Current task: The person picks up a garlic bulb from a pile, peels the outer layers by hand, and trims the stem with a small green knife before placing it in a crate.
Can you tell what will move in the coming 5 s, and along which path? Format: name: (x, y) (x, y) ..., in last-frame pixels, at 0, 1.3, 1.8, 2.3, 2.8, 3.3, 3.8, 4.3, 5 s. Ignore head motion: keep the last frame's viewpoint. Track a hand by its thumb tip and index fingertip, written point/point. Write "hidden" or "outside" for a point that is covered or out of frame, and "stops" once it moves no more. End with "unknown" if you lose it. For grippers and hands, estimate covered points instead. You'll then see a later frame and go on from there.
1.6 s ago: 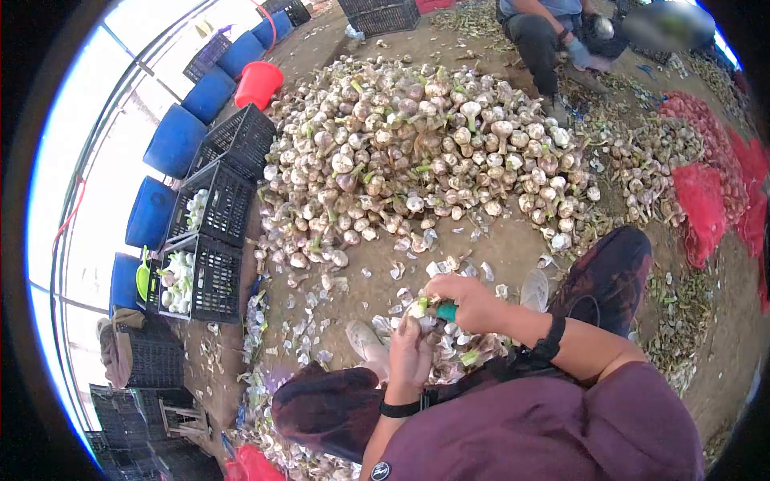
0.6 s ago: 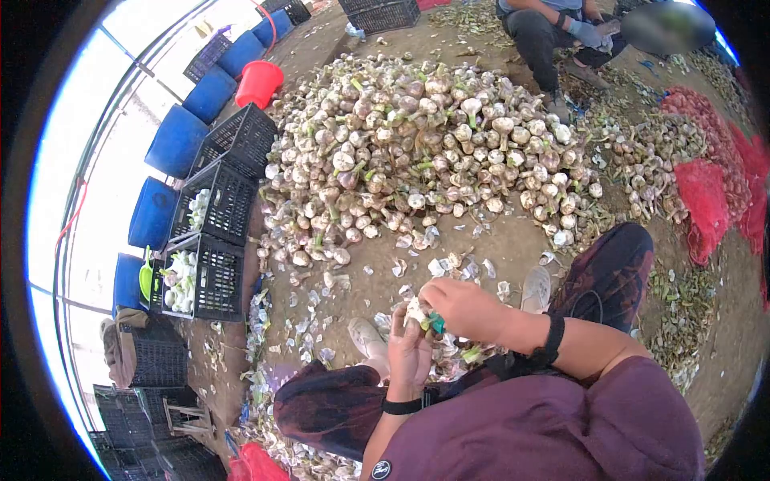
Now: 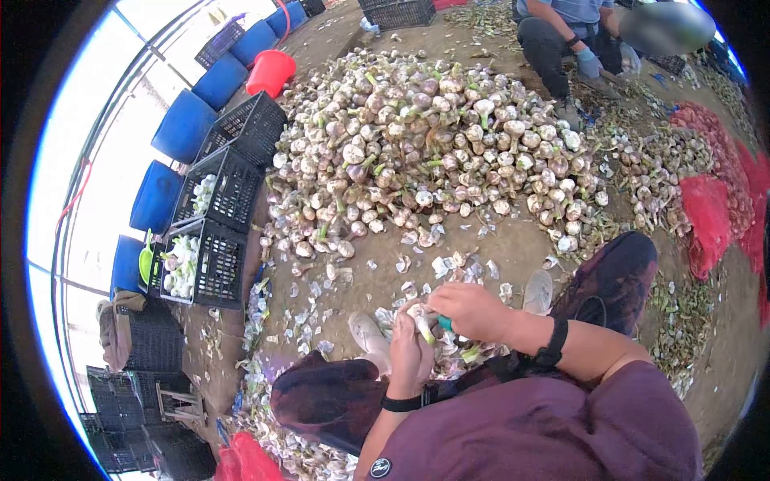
small green-handled knife: (444, 322) (444, 305) (457, 308) (460, 315) (473, 273) (446, 315) (450, 321) (450, 301) (442, 324)
garlic bulb with green stem: (420, 317) (422, 302) (429, 306) (427, 315) (423, 313) (419, 312) (421, 312) (434, 320) (424, 314)
left hand: (404, 312)/(419, 299) (426, 314)/(412, 291) (411, 309)/(424, 296) (407, 312)/(427, 303) (407, 312)/(419, 300) (408, 314)/(418, 299) (411, 314)/(419, 300) (425, 317)/(429, 301) (420, 314)/(419, 299)
right hand: (444, 316)/(436, 308) (427, 303)/(436, 296) (446, 307)/(437, 293) (443, 319)/(436, 314) (456, 270)/(461, 261) (447, 312)/(434, 304) (449, 317)/(438, 308) (453, 299)/(449, 288) (446, 313)/(444, 307)

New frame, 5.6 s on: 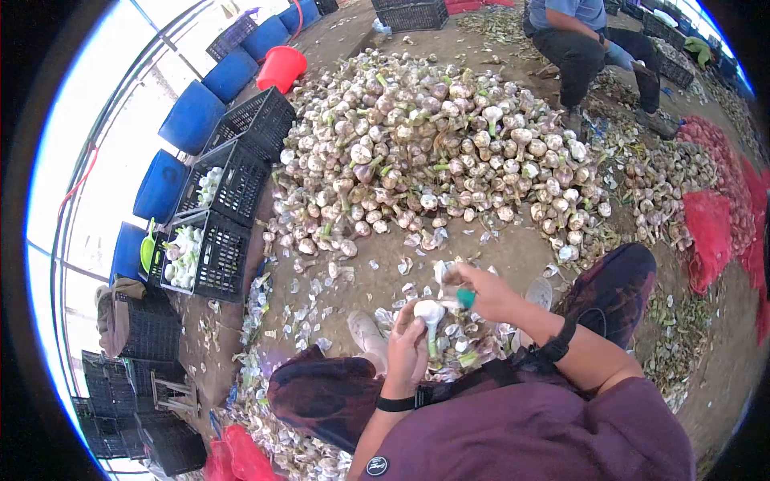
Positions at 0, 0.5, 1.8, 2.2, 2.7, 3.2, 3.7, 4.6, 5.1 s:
small green-handled knife: (463, 298) (458, 313) (456, 314) (433, 323) (432, 316) (311, 245) (416, 330) (457, 291) (457, 303)
garlic bulb with green stem: (430, 314) (430, 316) (410, 323) (415, 330) (411, 328) (308, 264) hidden hidden hidden
left hand: (419, 321)/(418, 302) (422, 318)/(426, 302) (384, 311)/(422, 312) (383, 314)/(427, 320) (397, 321)/(408, 312) (339, 342)/(341, 334) (329, 344)/(330, 334) (438, 314)/(416, 292) (433, 319)/(410, 297)
right hand: (450, 296)/(445, 280) (446, 314)/(439, 302) (453, 305)/(442, 290) (433, 315)/(420, 306) (417, 319)/(412, 316) (324, 289)/(323, 283) (415, 330)/(413, 332) (443, 293)/(438, 289) (441, 303)/(446, 296)

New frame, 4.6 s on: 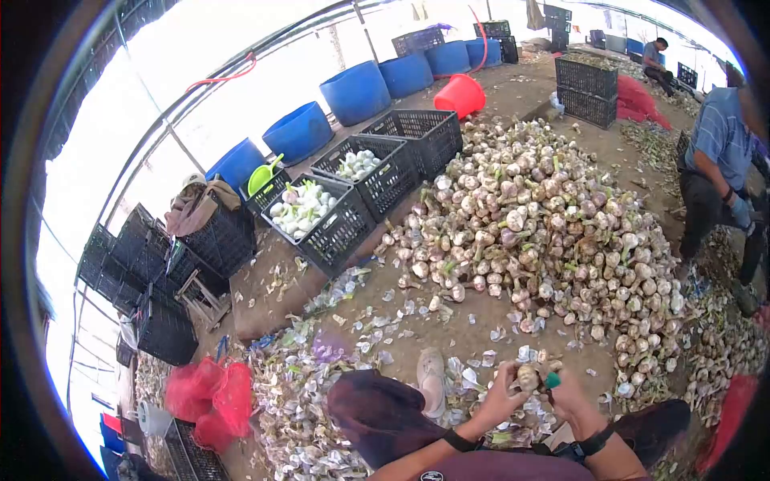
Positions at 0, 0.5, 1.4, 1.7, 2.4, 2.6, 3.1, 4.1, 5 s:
small green-handled knife: (551, 380) (547, 389) (551, 393) (551, 392) (549, 397) (543, 395) (548, 388) (524, 376) (546, 361)
garlic bulb with green stem: (527, 379) (524, 383) (524, 389) (524, 384) (518, 381) (519, 382) (522, 406) (512, 385) hidden
left hand: (529, 391)/(520, 365) (528, 393)/(520, 367) (505, 375)/(523, 377) (519, 388)/(518, 373) (510, 384)/(515, 365) (511, 384)/(517, 367) (518, 401)/(525, 385) (474, 377)/(468, 368) (491, 375)/(481, 364)
right hand: (541, 376)/(538, 371) (536, 384)/(540, 380) (541, 388)/(543, 374) (543, 382)/(545, 371) (546, 391)/(547, 373) (542, 390)/(542, 378) (553, 380)/(555, 377) (509, 368)/(503, 368) (549, 364)/(545, 360)

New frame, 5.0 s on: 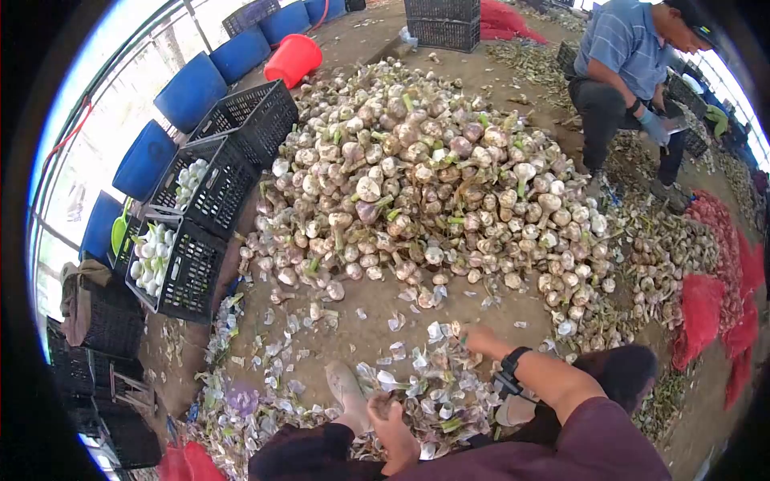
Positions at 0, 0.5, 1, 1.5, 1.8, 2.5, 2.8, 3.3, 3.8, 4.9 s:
small green-handled knife: (463, 339) (456, 361) (442, 396) (468, 411) (469, 416) (476, 418) (490, 423) (487, 416) (468, 437) (465, 428)
garlic bulb with green stem: hidden hidden (418, 386) (442, 413) (439, 417) (446, 422) (456, 435) (446, 434) (434, 431) (442, 430)
left hand: (397, 405)/(381, 395) (406, 392)/(387, 385) (414, 393)/(414, 378) (451, 429)/(428, 403) (446, 432)/(429, 403) (438, 427)/(434, 399) (441, 443)/(448, 404) (436, 452)/(438, 413) (424, 433)/(424, 410) (435, 439)/(442, 413)
right hand: (467, 343)/(461, 337) (432, 272)/(422, 257) (423, 392)/(418, 371) (449, 409)/(457, 401) (453, 414)/(458, 403) (463, 415)/(455, 411) (472, 424)/(464, 424) (484, 404)/(478, 390) (467, 429)/(455, 423) (468, 414)/(461, 406)

